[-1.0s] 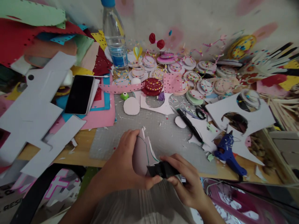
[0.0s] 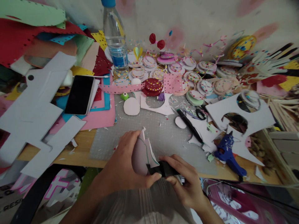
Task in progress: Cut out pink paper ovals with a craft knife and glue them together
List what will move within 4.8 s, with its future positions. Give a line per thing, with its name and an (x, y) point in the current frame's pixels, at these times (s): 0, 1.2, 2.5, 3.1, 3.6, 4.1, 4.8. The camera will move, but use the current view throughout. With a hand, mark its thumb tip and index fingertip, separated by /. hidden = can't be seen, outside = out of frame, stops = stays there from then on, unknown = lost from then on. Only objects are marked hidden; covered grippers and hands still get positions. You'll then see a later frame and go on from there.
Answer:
black craft knife: (166, 169) (165, 166) (166, 156) (174, 148) (166, 152) (176, 144) (179, 147)
pale pink paper oval piece: (141, 156) (141, 156) (145, 155) (147, 149) (149, 148) (153, 145) (155, 166)
left hand: (150, 169)/(143, 132) (151, 171)/(143, 134) (157, 170)/(150, 134) (159, 162)/(148, 127) (157, 162)/(152, 130) (139, 141)/(139, 132) (151, 155)/(148, 158)
right hand: (166, 177)/(160, 159) (165, 175)/(160, 157) (164, 158)/(160, 147) (167, 150)/(161, 149) (154, 155)/(155, 154) (165, 145)/(165, 145) (166, 148)/(166, 151)

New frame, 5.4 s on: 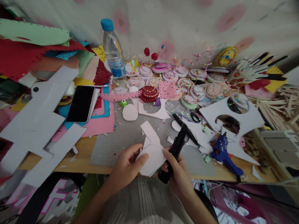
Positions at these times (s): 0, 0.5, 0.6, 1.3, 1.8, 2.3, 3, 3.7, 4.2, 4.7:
black craft knife: (174, 152) (187, 154) (189, 158) (169, 158) (166, 155) (165, 154) (165, 159) (166, 169) (171, 165) (170, 163)
pale pink paper oval piece: (151, 159) (146, 156) (147, 152) (146, 153) (146, 152) (146, 152) (146, 152) (146, 152) (148, 150) (148, 149)
left hand: (148, 154)/(150, 150) (146, 150)/(157, 143) (146, 141)/(153, 131) (147, 160)/(145, 142) (150, 163)/(146, 141) (151, 164)/(145, 141) (151, 163)/(145, 141) (151, 164)/(145, 141) (156, 163)/(147, 141) (153, 159)/(147, 142)
right hand: (167, 149)/(165, 152) (179, 154)/(179, 150) (182, 159)/(182, 152) (172, 162)/(158, 142) (173, 160)/(157, 140) (174, 160)/(157, 141) (174, 168)/(160, 145) (175, 178)/(162, 152) (175, 171)/(164, 147) (175, 169)/(163, 145)

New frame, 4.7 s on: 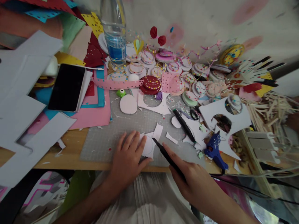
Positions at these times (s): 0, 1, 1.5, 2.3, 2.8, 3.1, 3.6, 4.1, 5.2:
black craft knife: (170, 161) (163, 156) (166, 162) (182, 147) (172, 144) (172, 144) (172, 143) (172, 143) (174, 157)
pale pink paper oval piece: (147, 146) (146, 146) (147, 145) (151, 150) (153, 146) stops
left hand: (152, 156)/(146, 138) (153, 156)/(146, 138) (153, 155)/(146, 138) (148, 164)/(153, 150) (151, 159)/(154, 145) stops
right hand: (174, 166)/(163, 142) (175, 173)/(163, 146) (178, 178)/(165, 150) (195, 150)/(183, 143) (192, 153)/(170, 137) (192, 151)/(168, 137) (193, 152)/(168, 136) (192, 152)/(167, 135) (187, 170)/(172, 146)

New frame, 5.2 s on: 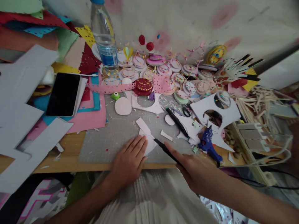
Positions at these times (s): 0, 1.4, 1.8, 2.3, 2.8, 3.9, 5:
black craft knife: (168, 152) hidden (163, 154) (173, 163) (182, 143) (185, 148) (185, 148)
pale pink paper oval piece: (148, 144) (147, 144) (146, 144) (147, 144) (144, 146) (139, 168) (137, 167)
left hand: (145, 156)/(149, 141) (147, 156)/(149, 144) (147, 156)/(149, 143) (147, 155)/(149, 143) (145, 160)/(147, 136) (144, 154)/(142, 160) (140, 154)/(141, 157)

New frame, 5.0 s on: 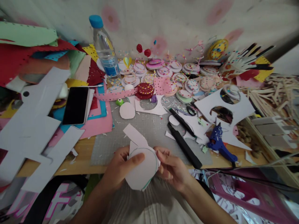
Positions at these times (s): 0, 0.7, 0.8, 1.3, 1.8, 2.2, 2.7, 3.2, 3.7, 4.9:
black craft knife: (185, 146) (185, 146) (185, 146) (185, 146) (185, 146) (185, 146) (185, 146) (181, 143) (179, 150) (164, 165)
pale pink paper oval piece: (142, 167) (141, 175) (143, 176) (147, 178) (148, 184) (146, 184) (144, 142) (143, 144) (145, 142) (145, 147)
left hand: (144, 154)/(145, 157) (147, 165)/(146, 168) (150, 168)/(148, 172) (152, 163)/(145, 173) (151, 165)/(150, 175) (149, 165)/(148, 173) (141, 147)/(148, 143) (144, 153)/(143, 136) (142, 146)/(140, 141) (139, 156)/(144, 134)
right hand: (157, 151)/(160, 162) (158, 160)/(157, 169) (157, 162)/(157, 172) (154, 160)/(152, 171) (162, 163)/(160, 173) (165, 165)/(163, 179) (166, 141)/(160, 142) (177, 145)/(182, 138) (178, 155)/(176, 144) (166, 174)/(161, 161)

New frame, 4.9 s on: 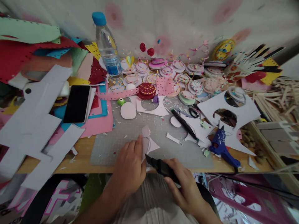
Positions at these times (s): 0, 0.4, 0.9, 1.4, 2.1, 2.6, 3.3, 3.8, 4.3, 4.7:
black craft knife: (164, 169) (163, 166) (167, 161) (168, 159) (177, 172) (188, 151) (190, 115) (185, 117) (184, 130) (204, 139)
pale pink paper oval piece: (145, 148) (145, 148) (145, 152) (148, 153) (144, 160) (151, 165) (153, 134) (157, 136) (130, 144) (132, 139)
pale pink paper offcut: hidden hidden hidden hidden hidden hidden hidden hidden (180, 139) (187, 141)
left hand: (138, 158)/(145, 135) (139, 158)/(145, 137) (143, 155)/(147, 142) (143, 160)/(147, 144) (147, 160)/(152, 160) (137, 164)/(160, 149) (147, 118)/(152, 128) unknown
right hand: (166, 177)/(162, 164) (166, 174)/(162, 161) (166, 168)/(164, 157) (164, 163)/(159, 156) (176, 160)/(163, 165) (175, 145)/(177, 144) (174, 120)/(175, 121) (174, 120)/(174, 128) (183, 129)/(177, 133) (193, 135)/(197, 137)

